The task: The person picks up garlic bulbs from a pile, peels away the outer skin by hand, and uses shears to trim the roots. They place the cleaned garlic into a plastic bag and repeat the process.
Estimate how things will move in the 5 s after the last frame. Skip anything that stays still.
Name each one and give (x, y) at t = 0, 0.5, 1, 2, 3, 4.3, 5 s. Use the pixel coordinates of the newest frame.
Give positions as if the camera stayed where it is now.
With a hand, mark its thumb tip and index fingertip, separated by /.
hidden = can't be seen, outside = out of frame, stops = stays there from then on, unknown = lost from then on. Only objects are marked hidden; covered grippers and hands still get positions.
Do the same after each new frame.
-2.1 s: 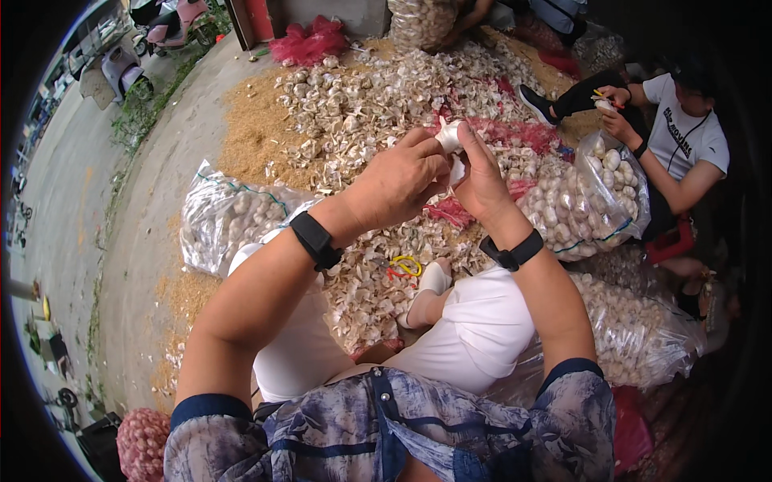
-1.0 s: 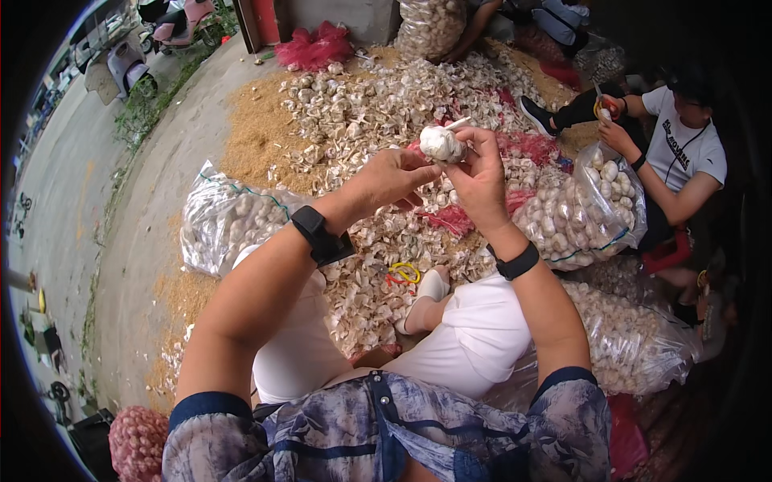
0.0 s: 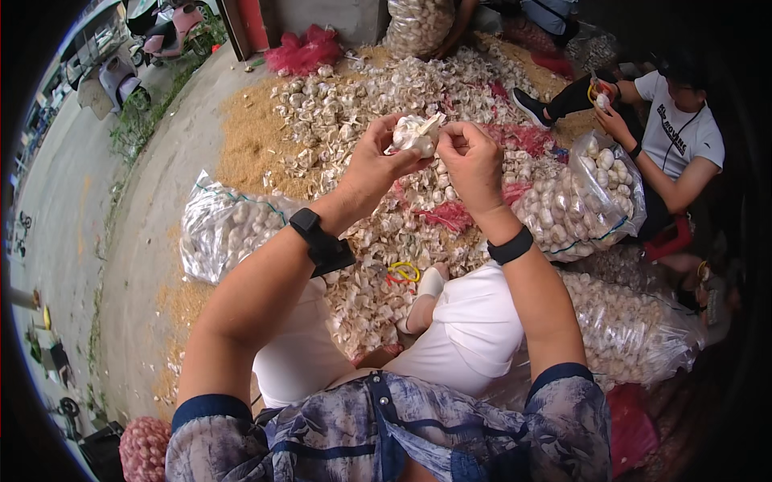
white garlic bulb with stem: (414, 136) (416, 140) (413, 139) (406, 158) (391, 144) (386, 152) (392, 139)
left hand: (419, 151)/(404, 118) (415, 157)/(413, 120) (408, 160)/(412, 117) (399, 179)/(417, 128) (392, 163)/(401, 122) (377, 161)/(395, 131) (395, 139)/(400, 128)
right hand: (445, 137)/(446, 137) (441, 139)/(440, 135) (467, 129)/(468, 129) (431, 156)/(431, 151) (416, 150)/(413, 147) (413, 156)/(406, 155) (414, 142)/(405, 140)

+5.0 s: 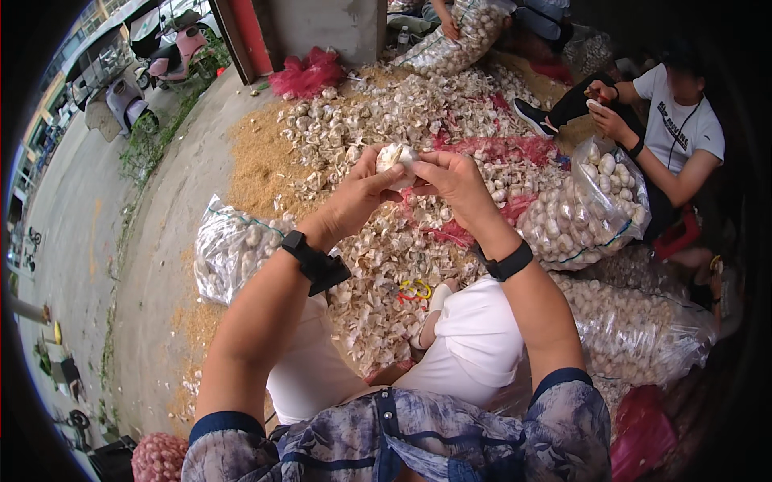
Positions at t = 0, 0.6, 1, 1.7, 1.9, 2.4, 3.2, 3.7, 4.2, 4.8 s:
left hand: (398, 164)/(403, 152) (373, 154)/(401, 154) (378, 156)/(403, 169) (379, 151)/(402, 164) (379, 152)/(401, 162) (380, 158)/(404, 164) (375, 160)/(398, 176) (375, 149)/(406, 152) (373, 151)/(407, 161) (367, 150)/(395, 156)
right hand: (416, 166)/(408, 164) (424, 177)/(421, 170) (413, 165)/(407, 149) (400, 177)/(398, 154) (401, 174)/(406, 155) (407, 169)/(410, 163) (397, 172)/(403, 166) (424, 175)/(419, 156) (392, 173)/(398, 148) (405, 162)/(408, 161)

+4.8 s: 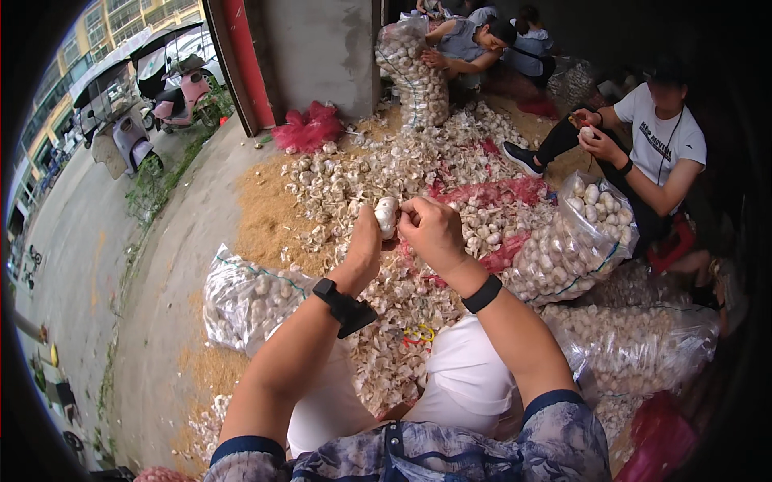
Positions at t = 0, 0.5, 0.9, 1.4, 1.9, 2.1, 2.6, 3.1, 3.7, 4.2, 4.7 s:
white garlic bulb with stem: (386, 217) (330, 183) (273, 268) (305, 222) (396, 245) (415, 270) (415, 289) (422, 281) (387, 292) (382, 284) (362, 274)
left hand: (371, 206)/(396, 210) (319, 181)/(338, 176) (263, 246)/(279, 253) (312, 219)/(315, 219) (399, 226)/(402, 248) (422, 274)/(414, 273) (411, 299)/(395, 294) (421, 295)/(404, 298) (393, 281)/(397, 287) (380, 265)/(385, 278) (354, 256)/(368, 268)
right hand: (406, 215)/(408, 214) (410, 212)/(411, 219) (437, 205)/(442, 187) (411, 241)/(406, 236) (409, 290)/(399, 293) (421, 258)/(400, 266) (415, 277)/(402, 284) (430, 271)/(419, 273) (416, 342)/(418, 326) (418, 348)/(408, 326) (419, 337)/(410, 327)

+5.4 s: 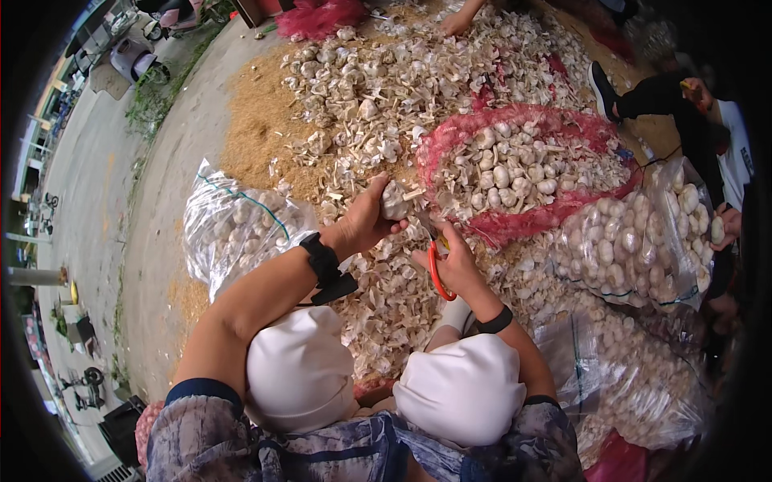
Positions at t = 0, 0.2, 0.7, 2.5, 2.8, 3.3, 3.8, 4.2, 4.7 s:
white garlic bulb with stem: (393, 200) (400, 204) (386, 215) hidden (396, 257) (400, 254) (392, 259) (396, 263) (383, 243)
white garlic bulb: hidden hidden hidden (430, 220) (421, 224) (425, 225) (411, 222) (419, 227) (394, 206)
red and yellow handled shears: (437, 259) (433, 256) (438, 268) (435, 281) stops
left hand: (385, 176)/(407, 196) (391, 178)/(414, 200) (389, 190)/(403, 205) (431, 227)/(437, 239) (424, 222)/(430, 237) (419, 210)/(426, 236) (426, 215)/(423, 238) (431, 218)/(429, 239) (408, 201)/(409, 213)
right hand: (415, 256)/(432, 228) (411, 250)/(427, 225) (425, 264)/(436, 260) (450, 204)/(433, 210) (440, 213)/(429, 209) (420, 235)/(425, 206) (427, 242)/(431, 236) (440, 236)/(437, 242) (521, 139)/(534, 116)

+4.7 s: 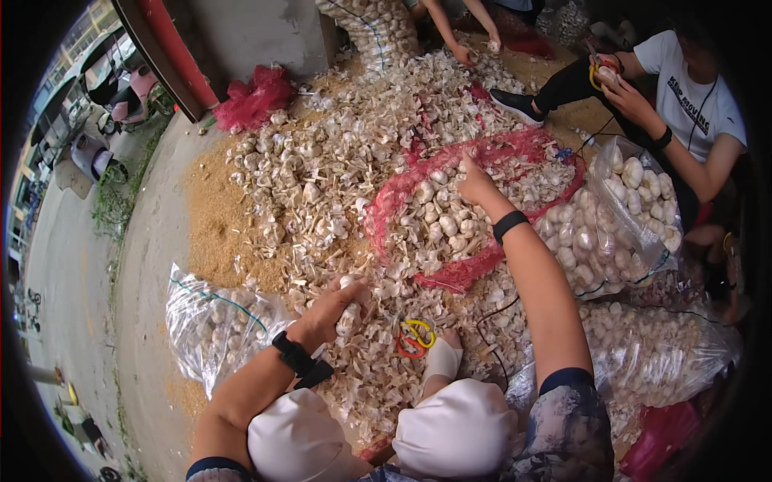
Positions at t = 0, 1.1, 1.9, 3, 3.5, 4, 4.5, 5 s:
white garlic bulb with stem: (350, 319) (336, 304) (337, 303) (346, 314) (344, 318) (351, 323) (344, 319) hidden
white garlic bulb: (351, 284) (343, 269) (341, 271) (358, 283) (355, 286) (365, 284) (368, 280) (370, 281)
red and yellow handled shears: (414, 336) (414, 336) (398, 347) (391, 316) (405, 333) (406, 339) stops
left hand: (362, 277)/(367, 286) (329, 246)/(360, 262) (323, 249)/(351, 273) (339, 261)/(371, 290) (352, 274)/(365, 282) (368, 290)/(369, 267) (358, 279)/(370, 265) (374, 285)/(377, 269)
right hand: (458, 182)/(465, 156) (419, 308)/(420, 299) (411, 347)/(410, 332) (375, 319)/(391, 291) (405, 328)/(414, 317) (383, 285)/(373, 281) (388, 284)/(383, 271) (380, 289)/(379, 272)

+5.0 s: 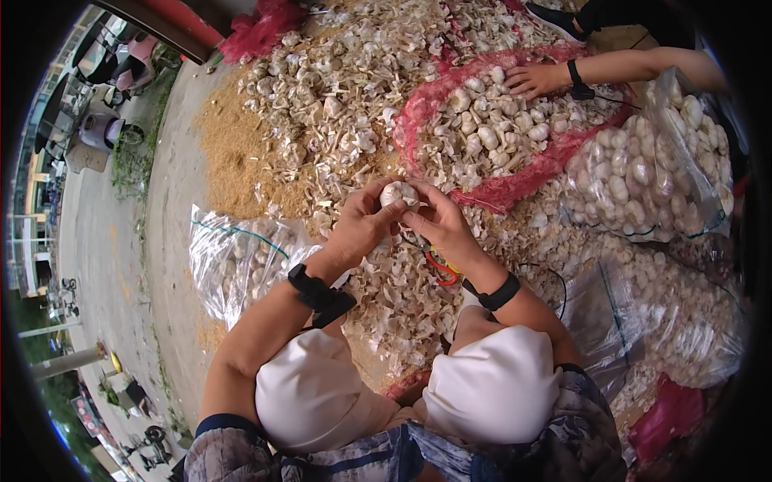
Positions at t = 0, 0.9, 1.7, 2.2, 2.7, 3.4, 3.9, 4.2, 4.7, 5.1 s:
white garlic bulb: (399, 198) (418, 207) (426, 209) (409, 225) (424, 203) (421, 207) (415, 211) stops
left hand: (403, 202)/(407, 184) (412, 215)/(400, 200) (396, 201)/(394, 197) (401, 200)/(406, 208) (413, 206)/(409, 221) (411, 209)/(408, 229) (405, 210)/(401, 219) (402, 212)/(394, 220) (394, 223)/(399, 224) (401, 225)/(398, 224)
right hand: (410, 207)/(409, 186) (414, 226)/(418, 184) (421, 222)/(420, 190) (410, 240)/(403, 195) (428, 211)/(429, 189) (437, 202)/(418, 187) (429, 210)/(414, 186) (415, 223)/(408, 192) (424, 217)/(409, 199) (422, 218)/(411, 197)

